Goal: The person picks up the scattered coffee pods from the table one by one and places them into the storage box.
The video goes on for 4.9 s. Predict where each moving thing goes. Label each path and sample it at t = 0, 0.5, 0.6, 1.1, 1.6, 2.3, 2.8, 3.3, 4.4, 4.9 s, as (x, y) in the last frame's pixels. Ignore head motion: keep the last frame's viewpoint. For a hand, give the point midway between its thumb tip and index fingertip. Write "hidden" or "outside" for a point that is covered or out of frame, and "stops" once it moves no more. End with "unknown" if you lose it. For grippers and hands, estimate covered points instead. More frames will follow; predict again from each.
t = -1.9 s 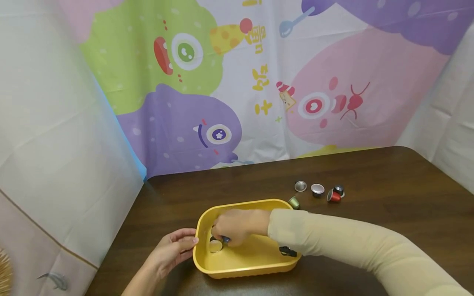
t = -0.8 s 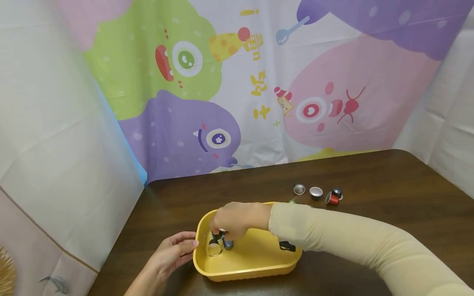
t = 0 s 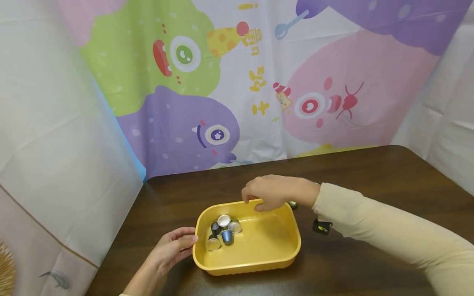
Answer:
light green coffee pod: (293, 205) (293, 205) (293, 205) (293, 205) (291, 198) (292, 198) (291, 197) (293, 196) (296, 195) (297, 194)
right hand: (249, 204) (266, 193) (269, 191) (281, 192) (283, 197) (282, 198) (281, 199) (284, 198) (287, 196) (286, 195)

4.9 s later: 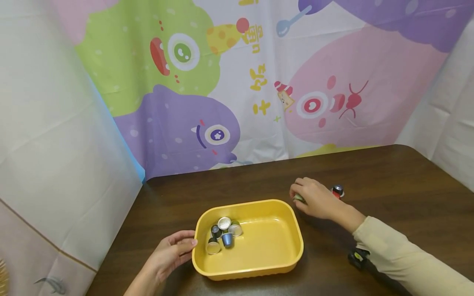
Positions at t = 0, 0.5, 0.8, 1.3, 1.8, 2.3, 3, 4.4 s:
light green coffee pod: (299, 197) (298, 196) (297, 195) (291, 195) (284, 198) (273, 199) (260, 210) (249, 231)
right hand: (288, 197) (287, 195) (286, 194) (282, 194) (275, 197) (266, 198) (255, 210) (240, 220)

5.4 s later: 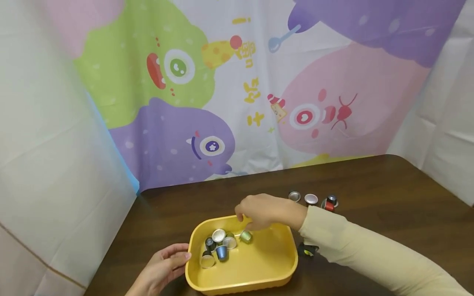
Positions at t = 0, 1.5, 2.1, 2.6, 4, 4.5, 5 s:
red coffee pod: (328, 206) (328, 206) (326, 204) (326, 206) (323, 211) (319, 210) (315, 211)
right hand: (242, 222) (305, 192) (315, 202) (316, 206) (312, 210) (309, 209) (305, 210)

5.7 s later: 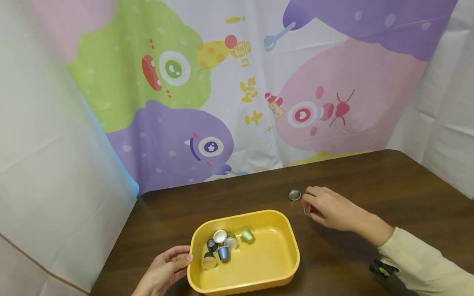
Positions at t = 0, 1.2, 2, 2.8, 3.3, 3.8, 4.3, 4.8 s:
red coffee pod: (310, 210) (302, 207) (292, 210) (272, 211) (264, 214) (256, 220) (243, 239) (239, 242)
right hand: (301, 208) (293, 206) (285, 209) (266, 208) (257, 212) (251, 218) (241, 233) (237, 236)

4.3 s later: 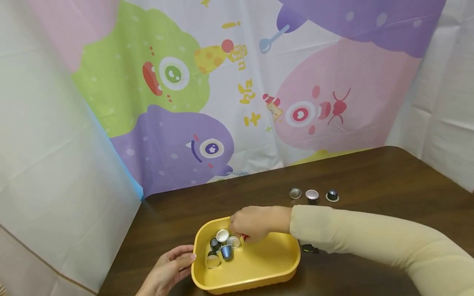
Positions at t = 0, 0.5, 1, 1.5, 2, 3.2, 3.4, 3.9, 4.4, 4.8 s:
right hand: (242, 232) (239, 234) (239, 235) (239, 234) (239, 232) (259, 206) (267, 200) (284, 191) (293, 189) (298, 194)

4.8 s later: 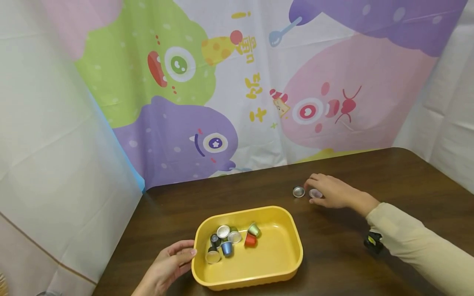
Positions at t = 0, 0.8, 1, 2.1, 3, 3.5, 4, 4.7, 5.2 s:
dark coffee pod with pinkish foil lid: (315, 194) (315, 194) (314, 194) (311, 198) (306, 201) (303, 202) (300, 203) (297, 204) (293, 204)
right hand: (302, 193) (304, 194) (304, 194) (301, 197) (295, 199) (294, 202) (291, 202) (288, 203) (285, 202)

